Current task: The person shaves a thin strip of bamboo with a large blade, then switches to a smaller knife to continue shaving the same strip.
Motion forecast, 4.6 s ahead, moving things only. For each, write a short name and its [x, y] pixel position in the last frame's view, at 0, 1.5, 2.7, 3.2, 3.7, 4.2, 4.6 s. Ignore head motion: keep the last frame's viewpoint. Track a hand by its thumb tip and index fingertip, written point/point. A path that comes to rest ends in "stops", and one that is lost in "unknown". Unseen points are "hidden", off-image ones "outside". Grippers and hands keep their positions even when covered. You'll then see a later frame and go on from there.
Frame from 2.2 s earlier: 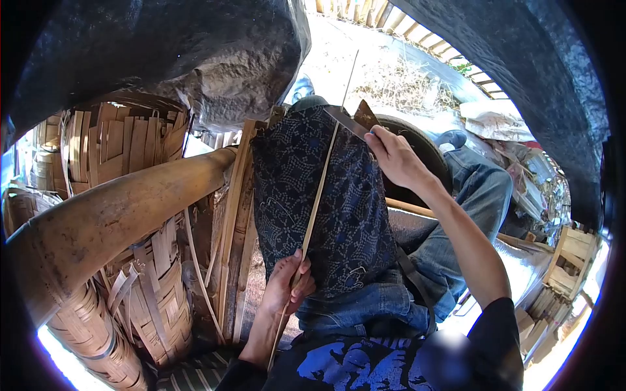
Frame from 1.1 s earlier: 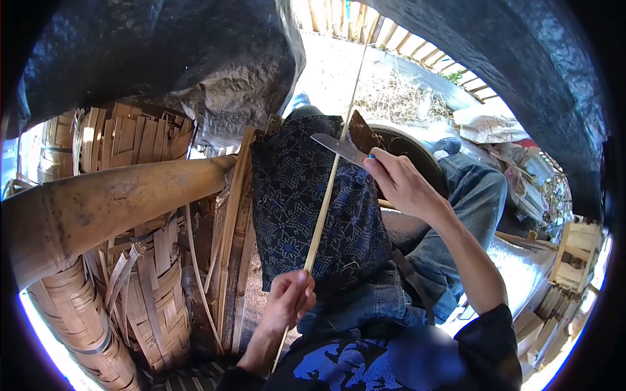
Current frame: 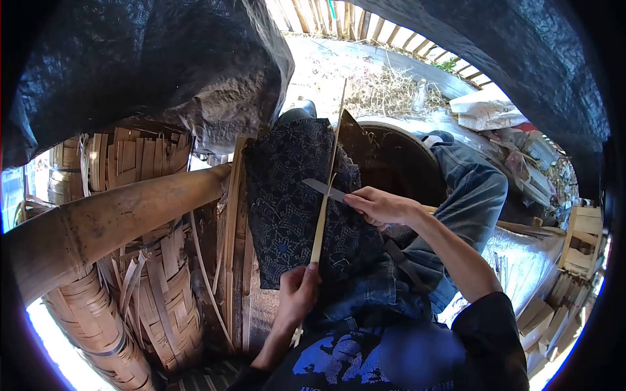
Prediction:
thin bamboo strip: [324, 207] [317, 205] [307, 185] [299, 184] [302, 183] [292, 180] [303, 181]
knife with blue handle: [336, 195] [333, 190] [327, 146] [305, 180] [306, 158] [379, 149] [336, 143]
left hand: [313, 263]/[318, 282] [306, 260]/[297, 258] [307, 246]/[299, 253] [292, 239]/[295, 248] [300, 244]/[299, 251] [288, 239]/[295, 251] [298, 241]/[294, 252]
right hand: [346, 197]/[356, 216] [343, 189]/[360, 208] [316, 172]/[321, 168] [312, 192]/[321, 194] [306, 179]/[314, 181] [379, 169]/[381, 160] [356, 147]/[359, 143]

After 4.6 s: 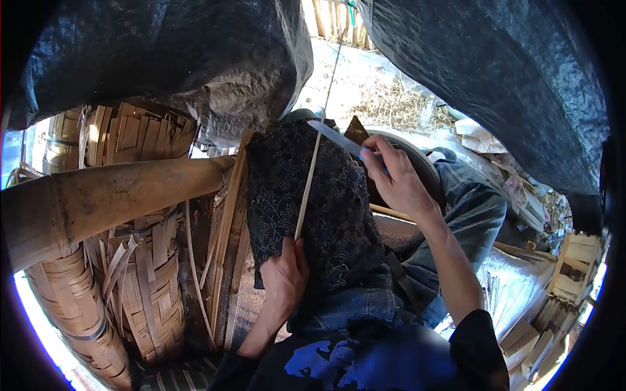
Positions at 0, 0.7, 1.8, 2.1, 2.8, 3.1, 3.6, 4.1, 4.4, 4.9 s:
thin bamboo strip: [309, 182] [322, 184] [326, 183] stops
knife with blue handle: [350, 147] [356, 140] [359, 154] [371, 132] [352, 168] [351, 177] [348, 152] [356, 172] [347, 185] [346, 182]
left hand: [298, 243]/[293, 254] [306, 241]/[300, 249] [308, 240]/[300, 245] [309, 240]/[301, 249] [310, 238]/[302, 247] stops
right hand: [369, 152]/[373, 150] [369, 144]/[371, 145] [371, 154]/[379, 161] [380, 138]/[384, 149] [368, 167]/[377, 179] [359, 175]/[374, 191] [358, 153]/[370, 169] [368, 173]/[376, 201] [362, 191]/[374, 189] [357, 193]/[371, 188]

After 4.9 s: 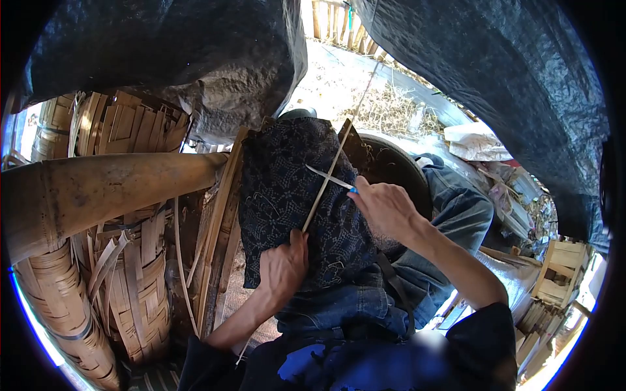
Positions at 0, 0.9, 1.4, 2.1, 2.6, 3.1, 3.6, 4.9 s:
thin bamboo strip: [324, 186] [328, 186] [330, 186] [327, 188] [329, 187] [330, 190] [331, 189] [315, 200]
knife with blue handle: [340, 183] [350, 180] [332, 215] [344, 183] [350, 152] [346, 185] [351, 172] [343, 173]
left hand: [305, 238]/[297, 243] [308, 237]/[299, 245] [309, 237]/[298, 244] [307, 238]/[298, 245] [308, 238]/[297, 245] [308, 240]/[298, 246] [311, 240]/[299, 243] [296, 251]/[298, 269]
right hand: [352, 194]/[365, 189] [364, 173]/[374, 199] [350, 217]/[360, 210] [356, 195]/[371, 192] [367, 168]/[374, 170] [359, 193]/[373, 203] [366, 186]/[375, 199] [358, 178]/[363, 190]

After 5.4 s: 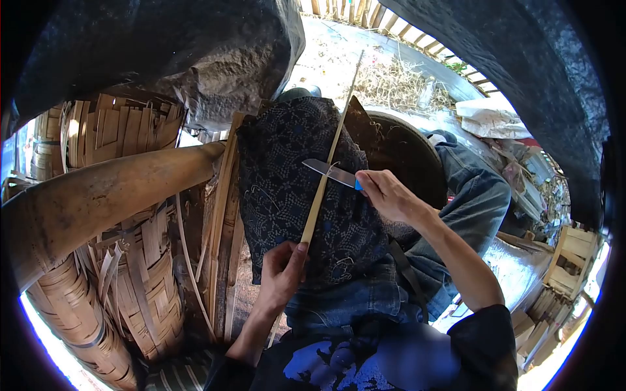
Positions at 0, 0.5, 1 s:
right hand: [363, 168]/[369, 184] [363, 200]/[373, 193] [347, 199]/[360, 192]

